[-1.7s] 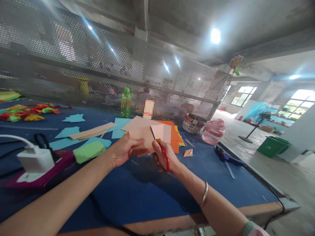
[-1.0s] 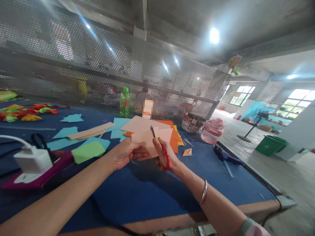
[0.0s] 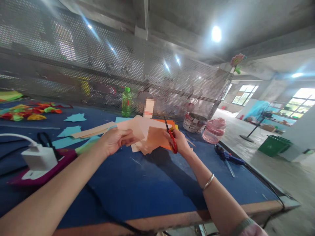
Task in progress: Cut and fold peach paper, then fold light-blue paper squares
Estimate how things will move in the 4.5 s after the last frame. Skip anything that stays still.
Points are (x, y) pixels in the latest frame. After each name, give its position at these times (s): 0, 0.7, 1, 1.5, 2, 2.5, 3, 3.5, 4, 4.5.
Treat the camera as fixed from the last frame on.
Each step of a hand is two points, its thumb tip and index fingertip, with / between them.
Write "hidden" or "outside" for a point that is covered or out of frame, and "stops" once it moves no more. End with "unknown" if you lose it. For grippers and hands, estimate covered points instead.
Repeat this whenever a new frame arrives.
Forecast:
red and yellow scissors: (171, 136) (182, 150) (185, 151) stops
peach paper square: (133, 131) (131, 131) (130, 130) (125, 127) (125, 127) (128, 132) (138, 142) (140, 141) (142, 143) (143, 132)
peach paper sheet: (157, 133) (157, 133) (156, 134) (148, 140) (143, 142) (144, 133) (160, 133) (169, 134) (171, 134) (167, 139)
left hand: (133, 132)/(135, 129) (134, 133)/(134, 129) (132, 131)/(133, 127) (128, 127)/(127, 124) (128, 128)/(127, 125) (131, 130)/(131, 128) (139, 139)/(134, 141) (138, 140)/(135, 140) (137, 137)/(132, 142) (138, 129)/(136, 129)
right hand: (163, 132)/(166, 136) (170, 135)/(173, 133) (160, 142)/(159, 132) (162, 140)/(158, 137) (158, 144)/(153, 135) (162, 130)/(167, 130) (173, 129)/(177, 131) (173, 130)/(176, 130) (174, 129)/(176, 130) (165, 134)/(168, 134)

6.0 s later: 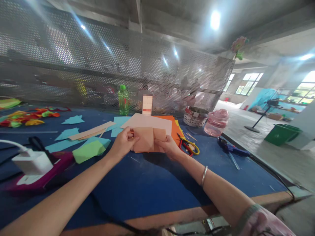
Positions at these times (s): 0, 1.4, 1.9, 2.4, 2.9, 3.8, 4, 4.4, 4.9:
peach paper square: (143, 139) (143, 140) (141, 143) (141, 145) (141, 145) (146, 138) (149, 136) (146, 140) (144, 147)
peach paper sheet: (158, 139) (154, 140) (151, 143) (151, 145) (151, 145) (156, 139) (157, 138) (155, 140) (153, 147)
left hand: (144, 138)/(138, 133) (145, 135)/(144, 135) (140, 128)/(140, 134) (144, 132)/(140, 135) (144, 132)/(140, 135) (151, 143)/(148, 137) (151, 140)/(151, 139) (149, 137)/(149, 139) (151, 148)/(150, 145)
right hand: (152, 141)/(151, 139) (151, 139)/(151, 135) (148, 144)/(146, 139) (148, 145)/(144, 142) (148, 145)/(144, 143) (154, 139)/(154, 134) (156, 138)/(156, 131) (154, 141)/(154, 134) (150, 145)/(149, 140)

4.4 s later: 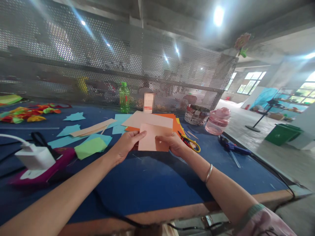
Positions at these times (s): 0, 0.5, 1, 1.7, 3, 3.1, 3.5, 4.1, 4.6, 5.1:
red and yellow scissors: (190, 143) (190, 143) (188, 144) (178, 125) (158, 138) stops
peach paper square: (148, 137) (145, 144) (137, 132) (131, 124) (131, 123) (131, 123) (131, 124) (131, 124) (130, 124) (134, 128)
peach paper sheet: (156, 138) (154, 144) (145, 131) (139, 123) (139, 120) (140, 120) (140, 121) (139, 121) (138, 120) (141, 123)
left hand: (151, 134)/(150, 136) (153, 145)/(152, 142) (144, 135)/(141, 131) (138, 128)/(134, 124) (139, 126)/(136, 122) (140, 126)/(137, 122) (140, 126)/(136, 122) (141, 127)/(136, 122) (141, 127)/(136, 121) (144, 128)/(141, 122)
right hand: (156, 138)/(155, 132) (152, 142)/(151, 137) (186, 140)/(185, 139) (179, 130)/(176, 119) (152, 136)/(152, 141) stops

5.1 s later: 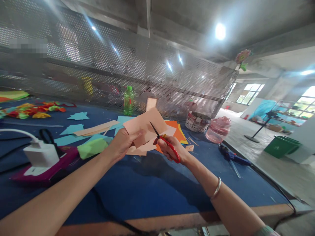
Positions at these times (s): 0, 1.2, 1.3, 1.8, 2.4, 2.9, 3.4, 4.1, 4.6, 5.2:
peach paper square: (138, 130) (140, 133) (140, 133) (140, 133) (143, 136) (144, 136) (144, 137) (145, 138) (145, 139) (149, 143)
peach paper sheet: (146, 127) (147, 130) (148, 130) (147, 130) (148, 135) (148, 135) (148, 136) (147, 138) (147, 139) (150, 143)
peach paper offcut strip: hidden hidden hidden hidden (161, 124) (161, 123) (161, 124) (161, 126) (162, 128) (164, 130)
left hand: (149, 132)/(146, 126) (151, 134)/(150, 130) (151, 133)/(150, 129) (152, 133)/(151, 128) (154, 139)/(152, 133) (153, 139)/(155, 134) (152, 140)/(154, 137) (153, 141)/(155, 136) (154, 142)/(155, 136) (157, 145)/(157, 137)
right hand: (156, 139)/(156, 145) (156, 138)/(156, 146) (155, 138)/(156, 146) (157, 138)/(157, 147) (160, 137)/(167, 152) (162, 140)/(166, 153) (162, 137)/(168, 155) (161, 137)/(163, 154) (161, 138)/(163, 156) (162, 135)/(162, 155)

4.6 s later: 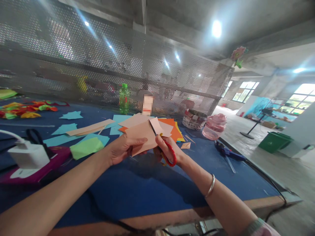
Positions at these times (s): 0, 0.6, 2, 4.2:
red and yellow scissors: (162, 142) (162, 142) (189, 147) (189, 147)
peach paper square: (141, 138) (144, 141) (128, 126) (121, 121)
peach paper sheet: (143, 137) (145, 141) (130, 126) (122, 120)
peach paper offcut strip: (156, 125) (158, 128) (162, 151) (98, 128)
left hand: (149, 140)/(151, 134) (152, 143)/(153, 136) (137, 128)/(134, 125) (134, 121)/(129, 125)
right hand: (156, 136)/(159, 154) (157, 133)/(158, 153) (160, 157)/(165, 147) (133, 136)/(137, 131)

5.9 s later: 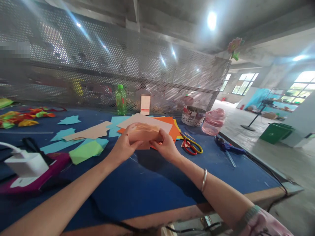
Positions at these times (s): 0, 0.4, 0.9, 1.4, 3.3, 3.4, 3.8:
peach paper square: (144, 134) (140, 141) (140, 142) (141, 142) (142, 143) stops
peach paper sheet: (144, 134) (140, 141) (140, 142) (141, 142) (142, 143) stops
left hand: (143, 140)/(140, 124) (145, 141)/(141, 132) (141, 141)/(138, 135) (142, 142)/(141, 136) (144, 145)/(145, 138) (143, 145)/(144, 138) (147, 143)/(142, 140)
right hand: (149, 141)/(152, 136) (144, 148)/(151, 143) (155, 141)/(155, 141) (158, 130)/(158, 126) (150, 150)/(147, 138) (150, 148)/(148, 141) (152, 141)/(154, 144)

